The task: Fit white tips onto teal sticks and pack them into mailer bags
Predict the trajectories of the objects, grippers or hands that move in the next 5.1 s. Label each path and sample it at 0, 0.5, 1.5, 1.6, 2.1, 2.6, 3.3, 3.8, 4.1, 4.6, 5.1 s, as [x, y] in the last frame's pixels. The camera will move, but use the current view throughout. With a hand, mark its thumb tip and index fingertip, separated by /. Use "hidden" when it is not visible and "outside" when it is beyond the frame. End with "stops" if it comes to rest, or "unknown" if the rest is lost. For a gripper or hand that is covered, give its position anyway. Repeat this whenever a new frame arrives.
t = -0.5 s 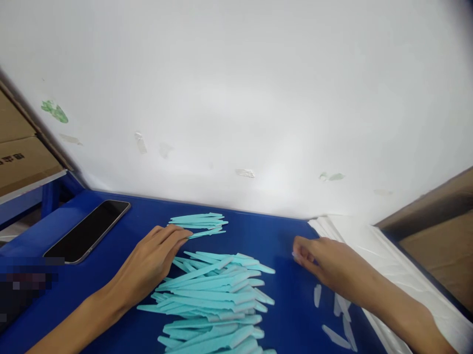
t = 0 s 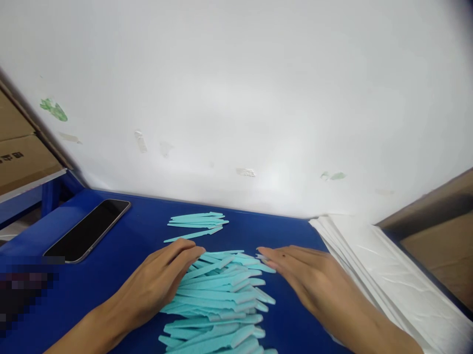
teal plastic stick: [223, 259] [228, 272] hidden hidden hidden hidden hidden hidden hidden hidden hidden
teal plastic stick: [194, 234] [194, 234] [197, 234] [198, 234] [196, 233] [210, 239] [227, 275] [226, 278] hidden hidden hidden
translucent white tip: [262, 258] [245, 270] hidden hidden hidden hidden hidden hidden hidden hidden hidden
translucent white tip: [319, 295] [319, 295] [319, 295] [319, 295] [307, 290] [277, 247] [248, 276] [251, 277] hidden hidden hidden
left hand: [187, 261]/[202, 250] [183, 285]/[212, 275] [187, 242]/[191, 234] [186, 242]/[190, 235] [176, 241]/[185, 237] [185, 247]/[195, 242] [192, 278]/[212, 276] [190, 283]/[213, 285] [194, 284]/[210, 283] [175, 233]/[184, 219] [177, 232]/[180, 227]
right hand: [279, 262]/[258, 256] [269, 283]/[244, 273] unknown

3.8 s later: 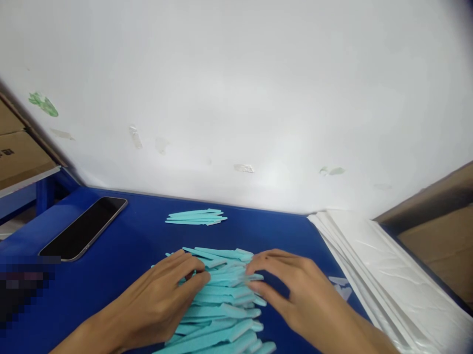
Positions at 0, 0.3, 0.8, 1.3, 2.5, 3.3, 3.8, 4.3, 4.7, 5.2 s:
teal plastic stick: hidden hidden [193, 222] [193, 223] [231, 249] [235, 262] [221, 280] hidden hidden hidden
translucent white tip: hidden hidden [336, 279] hidden [267, 247] [265, 262] [251, 279] hidden hidden hidden
left hand: [188, 279]/[211, 281] [192, 281]/[209, 280] [173, 230]/[182, 216] [175, 229]/[178, 224] [194, 251]/[198, 260] [192, 262]/[202, 266] [184, 241]/[191, 238] [181, 229]/[184, 222] [182, 229]/[184, 224] [182, 230]/[183, 227]
right hand: [253, 279]/[247, 278] [299, 257]/[292, 253] [359, 288]/[335, 275] unknown

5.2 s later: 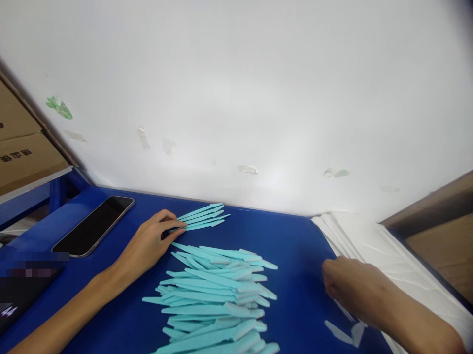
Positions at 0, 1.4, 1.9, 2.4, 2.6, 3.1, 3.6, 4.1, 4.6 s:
teal plastic stick: [200, 222] [230, 245] [231, 242] [231, 244] [232, 246] [235, 258] [229, 274] [229, 275] hidden
translucent white tip: hidden [272, 248] [270, 246] [266, 249] [265, 252] [262, 257] [255, 277] hidden hidden
left hand: [187, 229]/[187, 226] [196, 237]/[197, 241] [194, 236]/[194, 240] [194, 236]/[194, 240] [197, 240]/[198, 244] [200, 255]/[213, 254] [203, 261]/[210, 268] [185, 228]/[186, 223] [185, 231]/[186, 229]
right hand: [341, 281]/[336, 296] [279, 247]/[288, 252] [278, 241]/[282, 255] [275, 243]/[282, 261] [273, 243]/[282, 265] [270, 250]/[278, 269] [257, 273]/[270, 291] [286, 259]/[292, 273] unknown

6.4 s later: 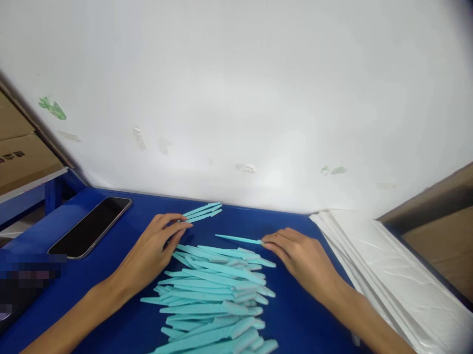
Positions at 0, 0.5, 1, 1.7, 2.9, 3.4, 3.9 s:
teal plastic stick: [200, 217] [199, 218] [199, 219] [220, 238] [252, 234] [251, 241] [251, 241]
translucent white tip: [265, 243] [265, 253] stops
translucent white tip: hidden [353, 306] [322, 281] [274, 243] [274, 237] [272, 247] [272, 247]
translucent white tip: [356, 332] [356, 332] [356, 332] [356, 332] [356, 332] [356, 332] [335, 308]
left hand: [184, 234]/[193, 226] [185, 226]/[185, 221] [179, 226]/[182, 225] [188, 239]/[194, 236] [185, 232]/[193, 220] [198, 213]/[196, 206] [195, 214]/[196, 217]
right hand: [268, 244]/[262, 246] [340, 277]/[347, 286] [355, 292]/[358, 309] [284, 247]/[270, 241] [278, 239]/[272, 238] [326, 257]/[336, 268] [339, 316]/[331, 307]

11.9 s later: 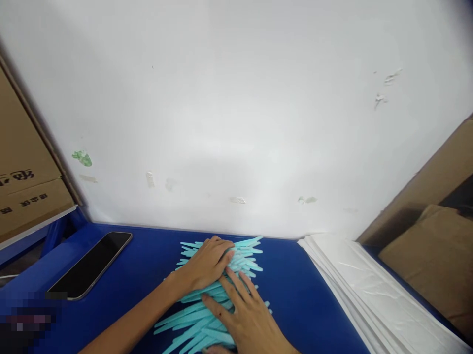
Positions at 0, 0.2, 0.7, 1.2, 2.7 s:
pile of teal sticks: [217, 295] [216, 294] [221, 295] [220, 304] [220, 304]
white bubble mailer bag: [379, 297] [379, 297] [379, 297] [379, 297] [341, 345]
left hand: [233, 252]/[237, 247] [235, 250]/[238, 245] [232, 248]/[237, 243] [221, 285]/[238, 278] outside/[240, 345]
right hand: outside/[203, 297] outside/[203, 299] [267, 262]/[256, 252] [325, 253]/[336, 240] [333, 262]/[282, 273]

